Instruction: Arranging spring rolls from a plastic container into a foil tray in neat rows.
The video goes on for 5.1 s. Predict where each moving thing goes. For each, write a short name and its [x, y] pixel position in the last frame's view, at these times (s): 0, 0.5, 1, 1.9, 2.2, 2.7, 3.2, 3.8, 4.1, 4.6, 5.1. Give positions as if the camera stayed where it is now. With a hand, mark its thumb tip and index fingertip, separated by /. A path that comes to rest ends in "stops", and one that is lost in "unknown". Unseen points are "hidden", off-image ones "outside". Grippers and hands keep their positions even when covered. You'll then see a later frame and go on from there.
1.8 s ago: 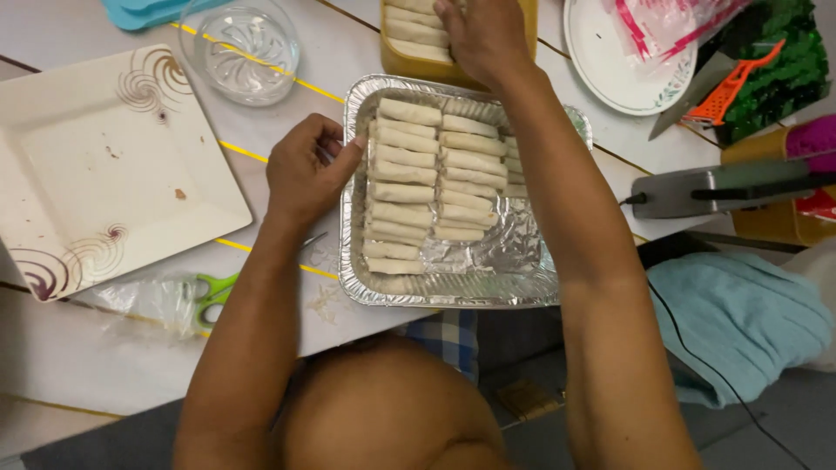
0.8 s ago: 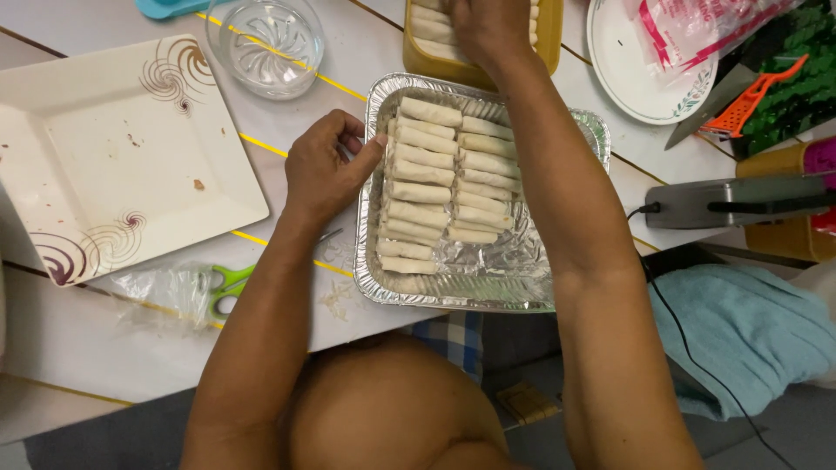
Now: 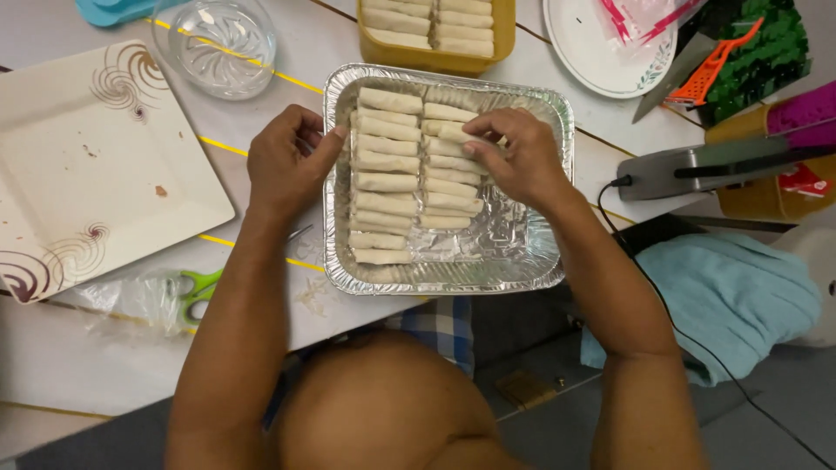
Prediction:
spring roll: hidden hidden hidden hidden hidden hidden [456, 88] [452, 115] [453, 114] [461, 116] [461, 116]
right hand: [467, 146]/[468, 132] [522, 106]/[521, 85] [516, 113]/[517, 93] outside/[407, 2] outside/[411, 4] outside/[412, 8] [465, 94]/[463, 86] [465, 121]/[457, 109] [464, 118]/[456, 107] [532, 179]/[526, 158] [496, 244]/[506, 225]

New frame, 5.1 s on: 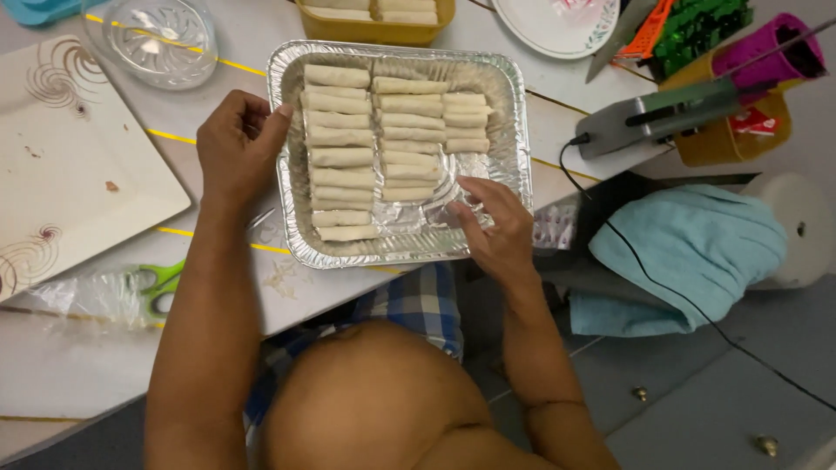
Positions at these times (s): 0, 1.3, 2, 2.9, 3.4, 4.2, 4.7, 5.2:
left hand: [287, 109]/[271, 118] [281, 125]/[267, 139] [278, 126]/[267, 138] [281, 122]/[269, 134] [281, 119]/[270, 133] [281, 119]/[271, 128] [284, 116]/[268, 122] [283, 114]/[267, 121]
right hand: [452, 204]/[459, 183] [449, 217]/[457, 196] [451, 218]/[460, 195] [375, 217]/[396, 186] [365, 201]/[373, 180] [400, 89]/[406, 69] outside [330, 6]/outside

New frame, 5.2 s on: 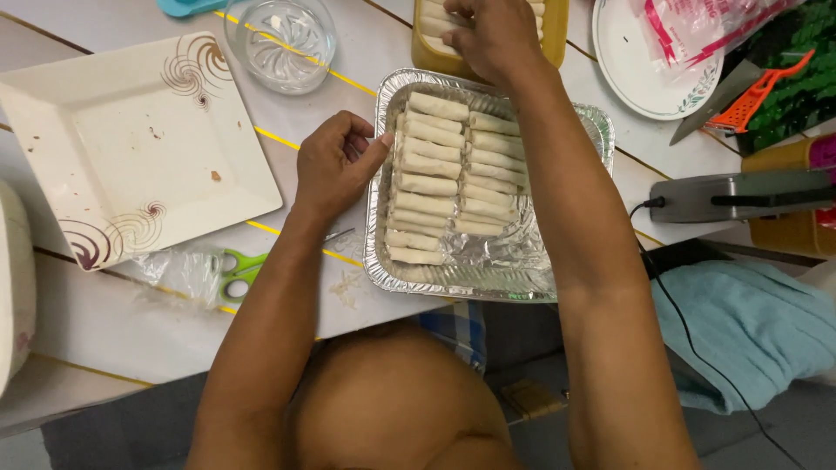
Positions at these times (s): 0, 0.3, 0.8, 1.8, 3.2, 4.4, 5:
spring roll: hidden [447, 13] [453, 12] [495, 186] [502, 188] stops
right hand: [446, 37]/[452, 8] [446, 39]/[453, 9] [453, 26]/[470, 9] [495, 196]/[505, 181] [549, 192]/[546, 169] [516, 230]/[528, 206] [512, 223]/[536, 199]

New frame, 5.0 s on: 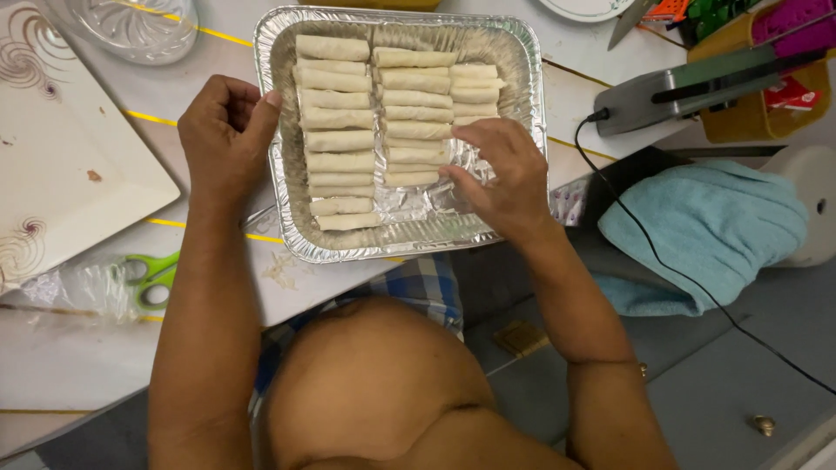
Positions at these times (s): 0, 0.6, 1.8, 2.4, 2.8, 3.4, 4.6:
spring roll: [418, 129] [418, 129] [382, 193] [344, 201] [348, 199] [340, 199] [340, 203]
right hand: [437, 168]/[455, 135] [427, 176]/[433, 148] [391, 204]/[397, 189] [346, 213]/[361, 189] [370, 214]/[386, 183] [358, 208]/[372, 183] [346, 212]/[356, 197]

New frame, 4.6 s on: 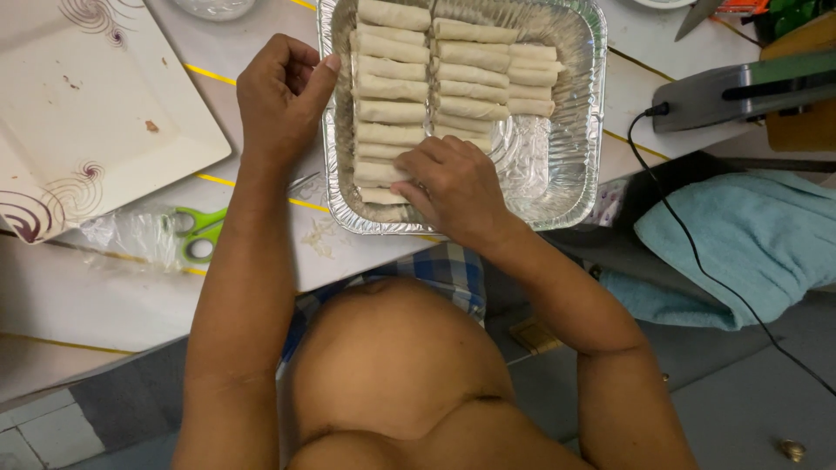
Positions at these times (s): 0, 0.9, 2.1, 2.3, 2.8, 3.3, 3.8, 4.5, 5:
spring roll: [388, 172] [517, 111] [470, 105] stops
spring roll: hidden hidden hidden hidden hidden outside outside [475, 115] [476, 120]
right hand: [392, 183]/[404, 168] [520, 129]/[531, 114] [519, 119]/[532, 95] [533, 74]/[547, 48] unknown

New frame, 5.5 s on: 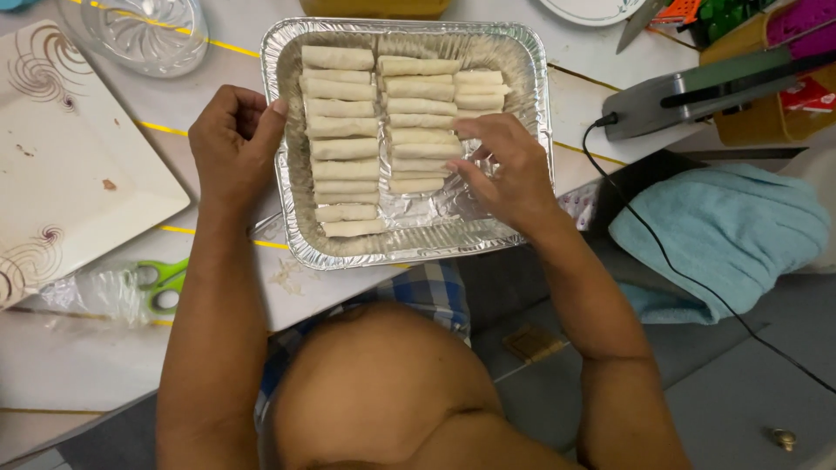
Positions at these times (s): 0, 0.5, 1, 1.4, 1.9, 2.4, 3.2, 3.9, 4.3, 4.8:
right hand: [450, 159]/[455, 128] [442, 153]/[441, 140] outside outside/[342, 15] outside outside outside/[360, 5] outside outside outside

